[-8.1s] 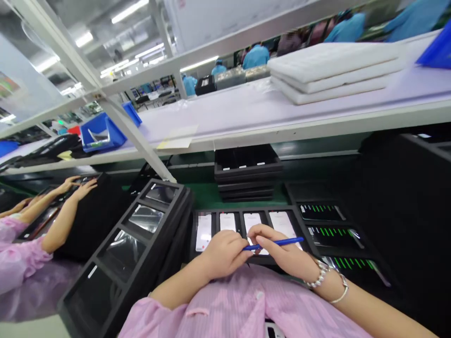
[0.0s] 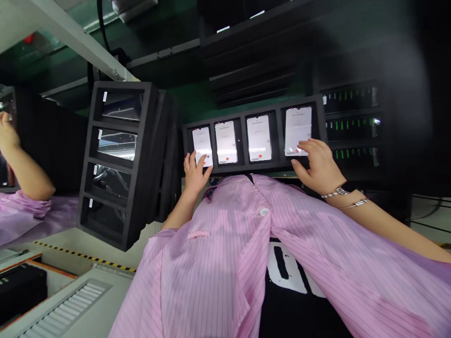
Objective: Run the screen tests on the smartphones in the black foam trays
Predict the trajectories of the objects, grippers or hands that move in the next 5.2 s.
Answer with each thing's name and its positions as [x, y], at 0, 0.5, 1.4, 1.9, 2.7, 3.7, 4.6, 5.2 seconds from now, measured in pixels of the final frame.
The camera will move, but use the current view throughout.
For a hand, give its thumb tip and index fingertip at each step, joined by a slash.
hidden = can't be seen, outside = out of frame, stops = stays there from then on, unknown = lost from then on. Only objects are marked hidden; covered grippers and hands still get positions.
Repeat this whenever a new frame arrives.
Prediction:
left hand: [211, 166]/[205, 156] [230, 171]/[227, 158] [209, 172]/[202, 162] [232, 173]/[228, 158] [207, 174]/[195, 163] [225, 173]/[219, 159] [229, 197]/[233, 178] [228, 142]/[222, 131]
right hand: [293, 161]/[292, 149] [270, 168]/[269, 154] [289, 167]/[307, 143] [285, 168]/[299, 145] [254, 169]/[254, 148] [282, 169]/[290, 148] [298, 170]/[288, 158] [260, 133]/[267, 122]

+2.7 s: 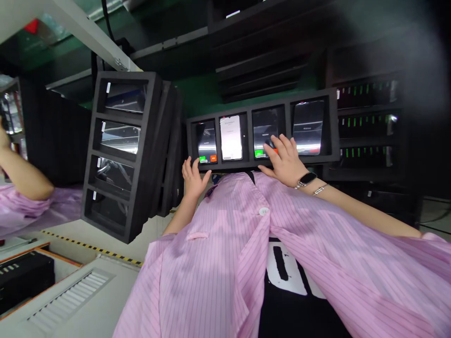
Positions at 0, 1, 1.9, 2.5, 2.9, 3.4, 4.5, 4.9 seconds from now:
left hand: [210, 170]/[198, 159] [229, 169]/[222, 154] [233, 193]/[237, 174] [232, 137]/[227, 125] [232, 152]/[220, 133] [232, 153]/[222, 137] [237, 168]/[235, 153] [238, 168]/[235, 153]
right hand: [259, 166]/[259, 144] [288, 166]/[297, 144] [307, 167]/[295, 154] [266, 128]/[274, 117] [264, 151]/[269, 126] [256, 159]/[259, 140] [253, 166]/[255, 150] [253, 166]/[255, 150]

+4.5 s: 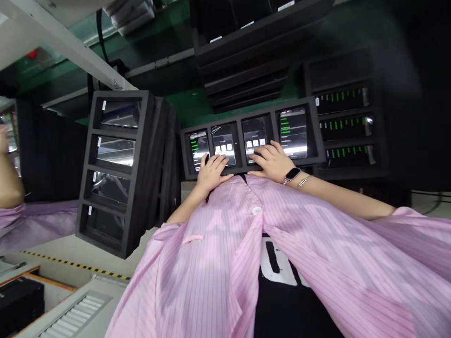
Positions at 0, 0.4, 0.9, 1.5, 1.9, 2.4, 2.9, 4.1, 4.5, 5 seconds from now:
left hand: [233, 174]/[229, 160] [233, 174]/[229, 160] [233, 174]/[229, 160] [235, 174]/[230, 158] [239, 160]/[231, 145] [205, 160]/[191, 149] [206, 163]/[194, 153] [211, 175]/[206, 166] stops
right hand: [248, 171]/[249, 156] [248, 171]/[249, 156] [248, 171]/[248, 157] [248, 171]/[249, 156] [247, 172]/[251, 151] [271, 161]/[281, 138] [276, 159]/[286, 139] [271, 168]/[280, 150] stops

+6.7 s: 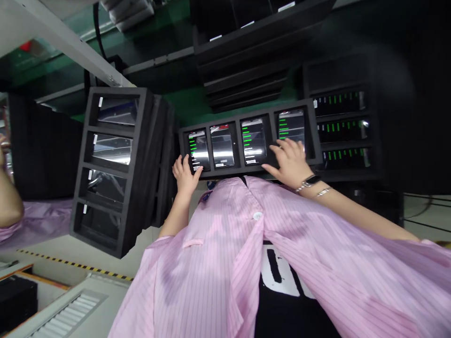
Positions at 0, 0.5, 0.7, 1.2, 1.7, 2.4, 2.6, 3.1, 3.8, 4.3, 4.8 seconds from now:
left hand: [201, 165]/[188, 155] [215, 161]/[204, 146] [235, 150]/[225, 136] [207, 155]/[196, 142] [223, 152]/[214, 138] [196, 159]/[193, 153] [195, 160]/[195, 156] [211, 171]/[207, 162] [206, 174]/[191, 162] [202, 176]/[193, 166] [224, 168]/[216, 155]
right hand: [262, 165]/[267, 147] [253, 159]/[256, 141] [240, 150]/[242, 134] [276, 140]/[284, 128] [259, 145]/[263, 133] [297, 143]/[294, 139] [325, 127]/[332, 130] [303, 136]/[263, 140] [261, 171]/[272, 150] [273, 170]/[287, 146] [256, 169]/[255, 153]

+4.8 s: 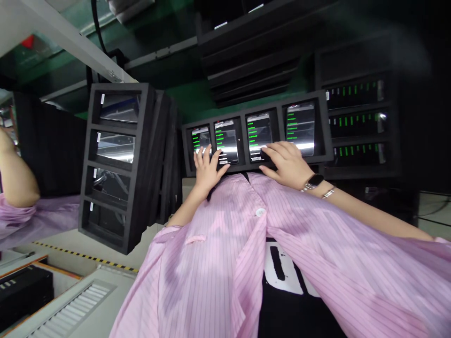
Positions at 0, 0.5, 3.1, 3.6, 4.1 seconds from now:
black smartphone: [202, 146] [202, 146] [107, 139] [199, 149] [200, 145]
black smartphone: [300, 130] [300, 130] [304, 127] [330, 110] [377, 81]
left hand: [228, 165]/[220, 151] [227, 163]/[219, 150] [166, 152]/[163, 146] [193, 149]/[191, 147] [223, 129]/[216, 124]
right hand: [262, 166]/[261, 149] [257, 167]/[255, 153] [309, 123]/[317, 117] unknown

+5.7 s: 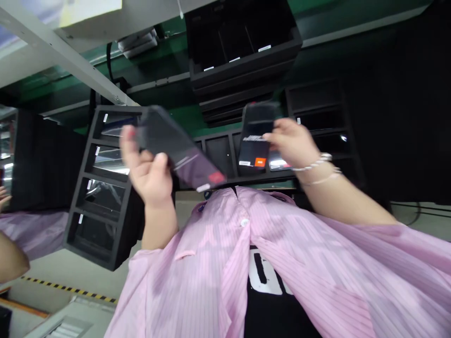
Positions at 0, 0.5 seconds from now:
black smartphone: [180, 150] [218, 158]
left hand: [180, 145]/[148, 121] [212, 149]/[208, 135]

